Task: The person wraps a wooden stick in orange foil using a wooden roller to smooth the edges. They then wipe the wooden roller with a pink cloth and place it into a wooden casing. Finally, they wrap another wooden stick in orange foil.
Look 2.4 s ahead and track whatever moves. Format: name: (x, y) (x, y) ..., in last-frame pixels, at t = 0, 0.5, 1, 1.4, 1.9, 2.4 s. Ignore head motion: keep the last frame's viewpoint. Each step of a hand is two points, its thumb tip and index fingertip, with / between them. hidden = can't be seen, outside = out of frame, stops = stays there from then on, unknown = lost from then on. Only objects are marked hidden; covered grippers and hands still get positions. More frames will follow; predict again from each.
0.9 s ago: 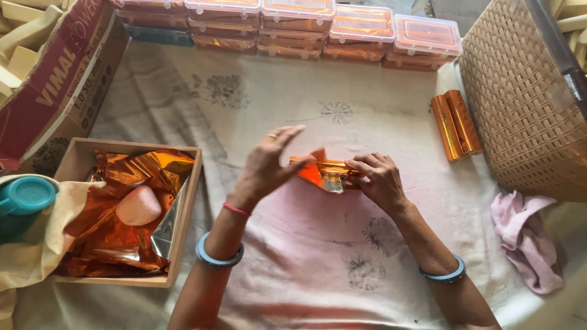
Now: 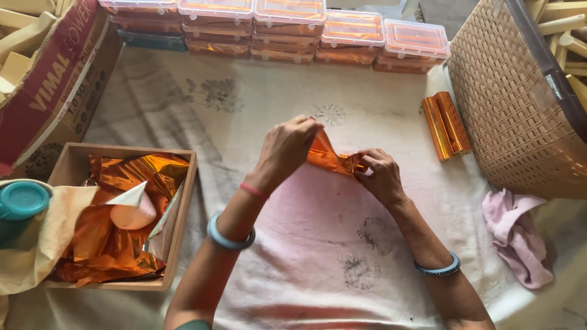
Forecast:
left hand: (318, 131)/(320, 128) (340, 124)/(336, 106) (319, 195)/(318, 194) (341, 212)/(336, 200) (322, 169)/(321, 173) (310, 160)/(317, 146)

